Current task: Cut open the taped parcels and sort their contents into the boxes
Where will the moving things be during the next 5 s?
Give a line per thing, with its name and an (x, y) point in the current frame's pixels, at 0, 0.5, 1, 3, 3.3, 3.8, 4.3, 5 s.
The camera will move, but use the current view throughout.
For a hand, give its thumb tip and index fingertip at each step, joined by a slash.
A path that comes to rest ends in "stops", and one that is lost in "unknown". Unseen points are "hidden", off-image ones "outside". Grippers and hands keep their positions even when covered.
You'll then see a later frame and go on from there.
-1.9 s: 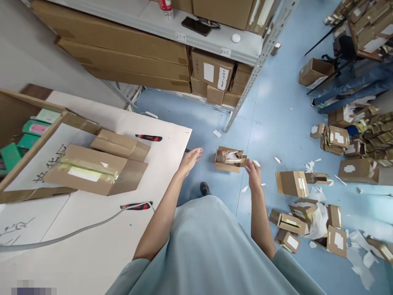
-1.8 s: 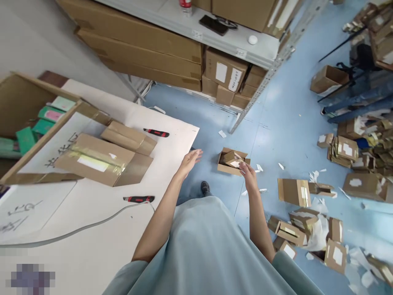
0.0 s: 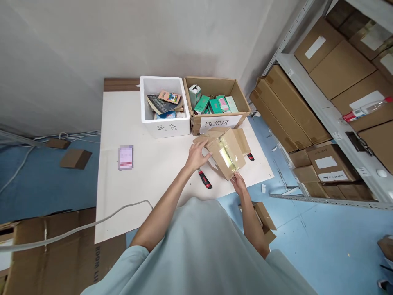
long parcel with yellow tape: (225, 153) (189, 153) (176, 176) (178, 173) (178, 175) (183, 181) (190, 180) (164, 176)
left hand: (212, 154)/(210, 141) (169, 165)/(157, 160) (165, 194)/(146, 190) (149, 189)/(149, 186) (151, 181)/(151, 179) (159, 193)/(158, 188) (177, 193)/(178, 183) (140, 189)/(142, 186)
right hand: (234, 170)/(232, 170) (215, 150)/(212, 147) (203, 174)/(201, 169) unknown

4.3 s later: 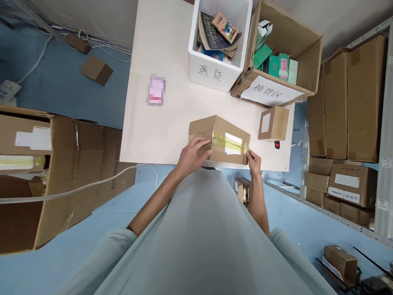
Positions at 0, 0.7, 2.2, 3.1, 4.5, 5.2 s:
long parcel with yellow tape: (220, 142) (200, 127) (219, 132) (221, 130) (201, 130) (197, 128)
red and black utility knife: (234, 150) (234, 150) (234, 150) (234, 150) hidden (186, 126)
small cardboard parcel with white label: (274, 124) (274, 124) (274, 124) (274, 123) (263, 115) (263, 115)
left hand: (212, 150)/(214, 140) (169, 130)/(169, 127) (189, 131)/(186, 129) (257, 124)/(258, 119) (183, 131)/(184, 124) (185, 132)/(187, 124)
right hand: (246, 150)/(244, 149) (219, 134)/(215, 128) (239, 141)/(233, 145) (268, 130)/(275, 130) unknown

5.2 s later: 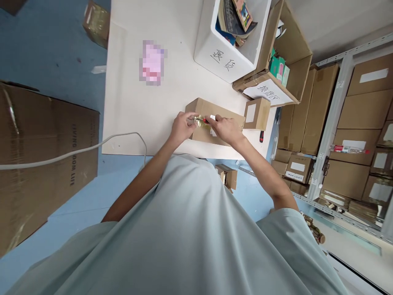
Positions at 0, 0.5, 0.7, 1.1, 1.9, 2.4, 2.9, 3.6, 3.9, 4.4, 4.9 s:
long parcel with yellow tape: (214, 123) (217, 124) (220, 124) (221, 126) (217, 125) (219, 124) (226, 128) (225, 127) (225, 128) (228, 129) (226, 127)
red and black utility knife: (209, 121) (219, 126) (240, 131) (245, 135) (251, 134) (250, 135) (252, 142) (249, 138) (249, 144) (252, 140) (249, 127)
left hand: (195, 124)/(198, 115) (194, 124)/(196, 115) (194, 123)/(194, 115) (198, 119)/(196, 116) (196, 117)/(193, 114) (195, 118)/(194, 114) (215, 126)/(215, 118) (234, 131)/(236, 127) (231, 131)/(235, 126) (237, 134)/(234, 131) (236, 145)/(238, 130)
right hand: (213, 124)/(206, 118) (227, 128)/(219, 125) (245, 134)/(238, 132) (250, 138)/(241, 134) (251, 137)/(243, 133) (251, 137)/(243, 138) (249, 144)/(245, 135) (246, 141)/(240, 138) (246, 146)/(240, 142) (247, 142)/(243, 134) (238, 124)/(237, 122)

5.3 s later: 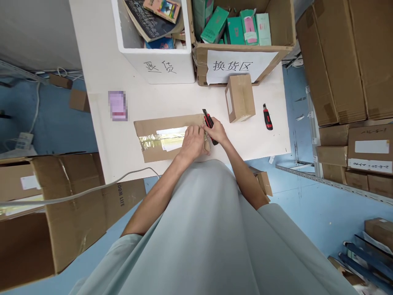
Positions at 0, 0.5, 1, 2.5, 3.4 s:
long parcel with yellow tape: (171, 137) (173, 137) (186, 135) (175, 134) (180, 124)
red and black utility knife: (209, 124) (213, 129) (224, 122) (219, 135) (223, 130)
left hand: (208, 149)/(206, 131) (181, 134)/(165, 119) (160, 139)/(147, 129) (163, 153)/(156, 139) (204, 122)/(206, 115)
right hand: (202, 123)/(205, 123) (204, 125)/(209, 131) (218, 123)/(221, 125) (207, 132)/(217, 135) (221, 134)/(219, 123)

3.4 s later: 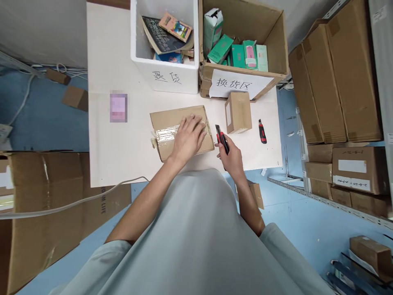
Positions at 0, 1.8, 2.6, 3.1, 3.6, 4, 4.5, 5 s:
long parcel with yellow tape: (182, 132) (185, 135) (157, 135) (194, 140) (203, 143) stops
red and black utility knife: (222, 140) (216, 148) (205, 147) (231, 148) (201, 148) (186, 146) (189, 146) (239, 139)
left hand: (206, 131)/(207, 126) (207, 135)/(209, 133) (125, 142)/(130, 136) (170, 146)/(161, 136) (180, 150)/(179, 143) stops
right hand: (220, 144)/(219, 134) (210, 159)/(207, 142) (200, 140)/(202, 142) (227, 143)/(231, 146) (201, 151)/(200, 149) (188, 148)/(190, 145) (194, 150)/(195, 146) (241, 140)/(243, 140)

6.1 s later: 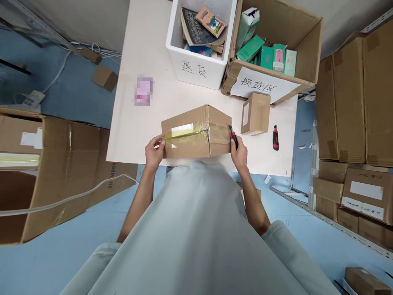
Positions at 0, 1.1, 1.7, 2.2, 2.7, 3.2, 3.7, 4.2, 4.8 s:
long parcel with yellow tape: (198, 133) (204, 137) (201, 138) (200, 137) (204, 138) (202, 139) (188, 136) (202, 134) (203, 132)
red and black utility knife: (234, 138) (240, 147) (237, 147) (233, 146) (245, 146) (236, 148) (228, 143) (236, 138) (239, 138)
left hand: (165, 141)/(164, 135) (181, 138)/(179, 131) (227, 146)/(232, 136) (226, 145)/(231, 135) (203, 143)/(200, 128) (182, 143)/(178, 129) (158, 143)/(160, 131) (186, 145)/(186, 141) (227, 139)/(229, 130)
right hand: (234, 139)/(231, 137) (239, 146)/(236, 146) (237, 152)/(238, 141) (235, 157)/(234, 146) (244, 149)/(241, 148) (236, 145)/(235, 146) (226, 136)/(226, 141) (235, 131)/(232, 134) (238, 141)/(235, 137)

